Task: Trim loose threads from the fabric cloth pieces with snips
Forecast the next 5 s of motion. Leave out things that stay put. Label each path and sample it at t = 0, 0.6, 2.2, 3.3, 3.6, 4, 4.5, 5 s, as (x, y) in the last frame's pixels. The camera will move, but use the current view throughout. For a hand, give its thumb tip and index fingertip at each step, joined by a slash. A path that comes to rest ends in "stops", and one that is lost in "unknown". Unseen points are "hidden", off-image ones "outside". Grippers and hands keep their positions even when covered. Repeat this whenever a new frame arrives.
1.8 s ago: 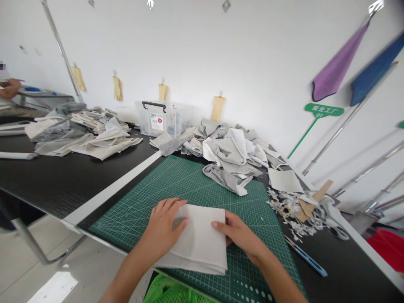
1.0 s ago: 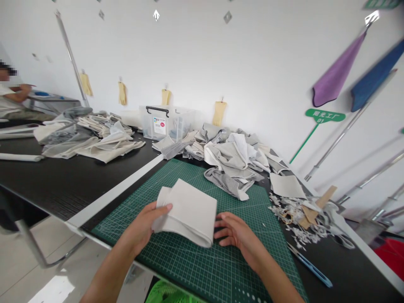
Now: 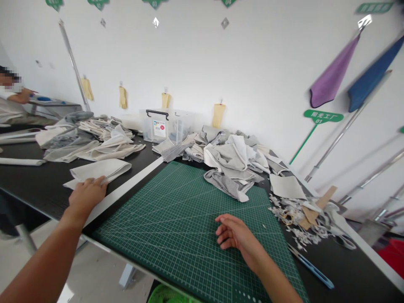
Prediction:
grey cloth: (227, 184) (227, 184) (206, 220) (224, 245) (242, 246) (315, 268) (220, 244) (224, 241)
blue thread snips: (312, 268) (312, 268) (310, 265) (268, 224) (283, 216) (279, 217) (276, 217) (268, 209)
left hand: (108, 184)/(108, 183) (209, 184)/(215, 182) (203, 194)/(199, 203) (237, 214)/(253, 213) (248, 214)/(254, 203) (252, 220)/(249, 218) (206, 201)/(203, 205) (224, 200)/(223, 190)
right hand: (221, 217)/(217, 221) (220, 218)/(216, 221) (306, 265)/(310, 267) (246, 227)/(242, 213) (256, 212)/(261, 223) unknown

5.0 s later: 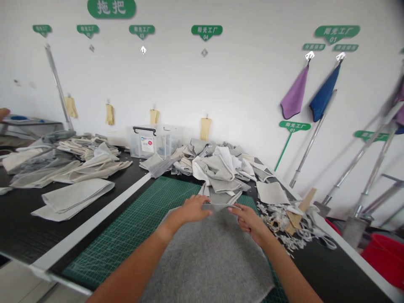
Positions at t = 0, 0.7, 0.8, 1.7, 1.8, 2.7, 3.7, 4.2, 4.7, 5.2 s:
grey cloth: (211, 257) (210, 265) (210, 265) (208, 270) (208, 270) (207, 269) stops
blue thread snips: (248, 217) (243, 210) (243, 210) (238, 214) (236, 214) (232, 213) stops
left hand: (211, 213)/(210, 202) (232, 206)/(233, 206) (232, 208)/(232, 205) (231, 206)/(232, 207) stops
right hand: (230, 207)/(232, 209) (235, 208)/(237, 211) (235, 207)/(237, 210) (239, 207)/(237, 217) (239, 207)/(236, 217) (235, 210)/(233, 216) stops

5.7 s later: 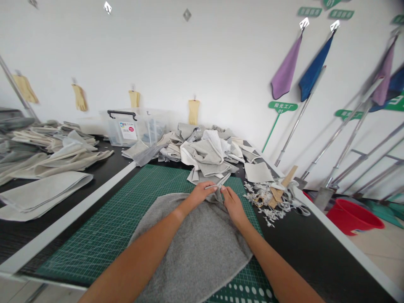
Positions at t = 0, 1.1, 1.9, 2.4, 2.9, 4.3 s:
grey cloth: (194, 247) (196, 248) (195, 248) (195, 247) (195, 245) (190, 238)
blue thread snips: (222, 193) (236, 191) (237, 190) (229, 192) (238, 190) (243, 181)
left hand: (217, 188)/(218, 190) (219, 192)/(219, 192) (219, 192)/(218, 193) (219, 194)/(219, 194) (215, 189)/(213, 192) (161, 202)/(160, 204)
right hand: (224, 188)/(221, 196) (228, 187)/(226, 190) (231, 188)/(229, 188) (223, 190)/(222, 194) (231, 187)/(229, 189) (235, 178)/(236, 183)

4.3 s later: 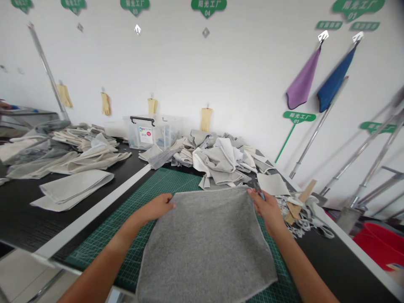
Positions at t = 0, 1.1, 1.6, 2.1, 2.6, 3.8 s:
grey cloth: (205, 246) (232, 240) (216, 255) (209, 248) (208, 250) (208, 245)
blue thread snips: (260, 193) (380, 200) (285, 214) (210, 193) (197, 193) (193, 190)
left hand: (177, 206)/(175, 208) (162, 187)/(165, 187) (178, 203)/(179, 203) (184, 196)/(185, 194) (189, 194)/(190, 196) (189, 188)/(193, 188)
right hand: (252, 189)/(253, 194) (333, 199)/(356, 216) (272, 210)/(276, 216) (206, 196)/(205, 198) (193, 193)/(192, 193) (194, 190)/(192, 191)

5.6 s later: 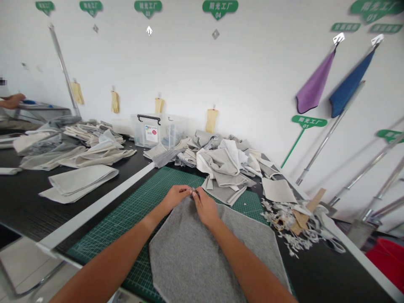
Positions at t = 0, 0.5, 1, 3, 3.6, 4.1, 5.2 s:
grey cloth: (208, 250) (208, 250) (209, 250) (217, 241) (206, 248) (197, 251) (197, 252)
blue thread snips: (196, 193) (196, 192) (201, 193) (287, 190) (232, 191) (203, 189) (201, 190)
left hand: (192, 191)/(194, 194) (193, 190)/(195, 193) (194, 190)/(195, 191) (189, 172)/(185, 182) (192, 187)/(193, 189) (194, 188)/(197, 189) (194, 189)/(197, 191)
right hand: (195, 193)/(195, 195) (197, 192)/(195, 194) (196, 192)/(196, 196) (273, 189)/(274, 194) (228, 190)/(225, 190) (199, 188)/(199, 186) (196, 189)/(195, 190)

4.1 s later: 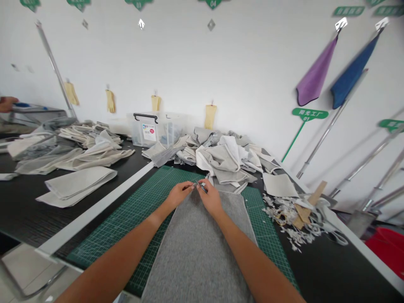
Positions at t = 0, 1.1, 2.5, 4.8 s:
grey cloth: (199, 250) (199, 252) (199, 251) (253, 201)
blue thread snips: (203, 188) (201, 189) (202, 190) (376, 159)
left hand: (194, 187)/(197, 187) (194, 188)/(197, 189) (195, 189)/(196, 193) (167, 166)/(171, 169)
right hand: (199, 187)/(199, 184) (196, 188)/(196, 189) (197, 189)/(196, 190) (350, 155)/(369, 174)

